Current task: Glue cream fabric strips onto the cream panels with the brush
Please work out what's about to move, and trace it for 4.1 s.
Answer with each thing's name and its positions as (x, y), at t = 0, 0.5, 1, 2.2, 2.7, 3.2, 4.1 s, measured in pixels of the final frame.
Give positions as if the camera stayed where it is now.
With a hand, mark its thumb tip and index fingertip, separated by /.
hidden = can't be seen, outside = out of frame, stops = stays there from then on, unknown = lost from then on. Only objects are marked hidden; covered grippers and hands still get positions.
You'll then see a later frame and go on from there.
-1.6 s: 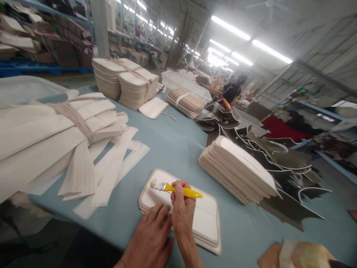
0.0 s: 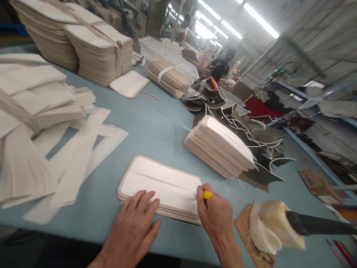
yellow-handled glue brush: (205, 195) (149, 175) (159, 170) (216, 209) (173, 212) (185, 187) (188, 172)
left hand: (154, 214)/(159, 202) (160, 220)/(163, 200) (155, 220)/(160, 202) (154, 215)/(160, 201) stops
right hand: (202, 186)/(201, 196) (145, 167)/(146, 180) (156, 161)/(151, 169) (211, 206)/(207, 212) (175, 207)/(171, 213) (180, 181)/(177, 188) (179, 169)/(178, 178)

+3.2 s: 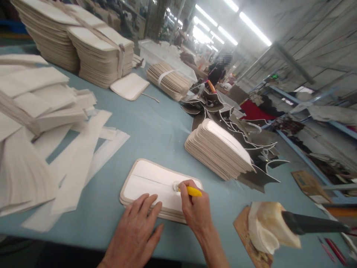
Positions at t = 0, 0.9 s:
yellow-handled glue brush: (188, 190) (191, 175)
right hand: (183, 184)/(180, 191) (182, 172)/(181, 181)

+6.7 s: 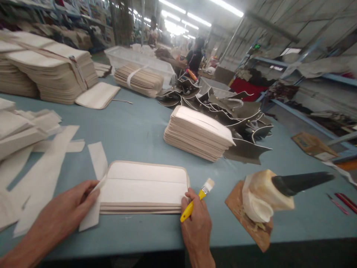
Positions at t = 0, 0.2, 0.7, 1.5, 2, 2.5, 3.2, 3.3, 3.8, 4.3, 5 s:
yellow-handled glue brush: (197, 200) (200, 207) (144, 231) (120, 221) (119, 229) (117, 236) (131, 247) (130, 246) (125, 241) (144, 223) (164, 205)
cream fabric strip: (99, 186) (90, 189) (86, 203) (70, 214) (72, 219) (74, 223) (84, 221) (84, 218) (74, 220) (71, 226) (118, 211)
cream fabric strip: (99, 186) (92, 189) (92, 201) (75, 213) (77, 217) (78, 221) (86, 220) (84, 218) (72, 216) (67, 224) outside
small stack of cream panels: (145, 186) (147, 191) (149, 195) stops
left hand: (100, 192)/(99, 190) (90, 195)/(89, 195) (73, 211)/(82, 200) (41, 244)/(61, 223) unknown
right hand: (185, 198)/(185, 193) (185, 207)/(189, 203) (121, 240)/(115, 248) (99, 221)/(98, 233) unknown

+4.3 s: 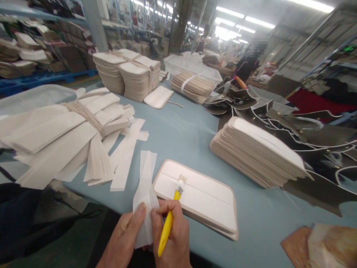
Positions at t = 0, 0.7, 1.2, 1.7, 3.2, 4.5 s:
yellow-handled glue brush: (208, 222) (226, 213) (236, 230) (244, 231) (186, 176) (185, 176)
cream fabric strip: (148, 197) (181, 199) (185, 209) (182, 218) (175, 187) (173, 191)
cream fabric strip: (143, 194) (114, 141) stops
left hand: (146, 205)/(150, 230) (84, 140)/(65, 112) (194, 243)/(199, 232) (178, 208)/(177, 211) (160, 195)/(166, 191) (163, 189)/(166, 178)

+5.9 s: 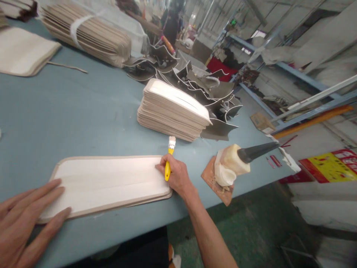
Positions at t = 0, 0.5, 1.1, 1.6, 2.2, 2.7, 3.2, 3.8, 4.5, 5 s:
yellow-handled glue brush: (170, 159) (172, 158) (178, 166) (116, 170) (153, 164) (169, 163) (149, 186) (149, 189) (141, 195) (135, 158)
right hand: (158, 165)/(161, 166) (160, 164)/(162, 167) (164, 172)/(164, 174) (104, 178)/(99, 182) (146, 172)/(141, 172) (166, 172)/(160, 170) (139, 199)/(137, 193) (130, 213)/(137, 191) (138, 212)/(129, 202) (129, 165)/(122, 158)

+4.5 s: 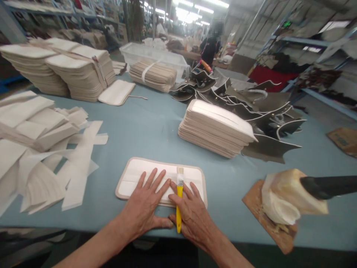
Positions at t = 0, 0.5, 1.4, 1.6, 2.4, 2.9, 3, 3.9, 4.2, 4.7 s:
yellow-handled glue brush: (180, 198) (177, 164) (179, 163) (175, 160) (185, 160) (186, 161) (187, 161) stops
left hand: (172, 224)/(171, 182) (171, 224)/(172, 179) (156, 160)/(153, 148) (155, 159)/(153, 147) (153, 159)/(152, 148) (149, 159)/(149, 148) (149, 160)/(149, 147) (171, 165)/(168, 150) (161, 168)/(158, 144) (139, 174)/(132, 155)
right hand: (176, 213)/(171, 200) (172, 169)/(168, 162) (173, 169)/(170, 161) (168, 166)/(165, 157) (178, 166)/(176, 159) (182, 167)/(178, 160) stops

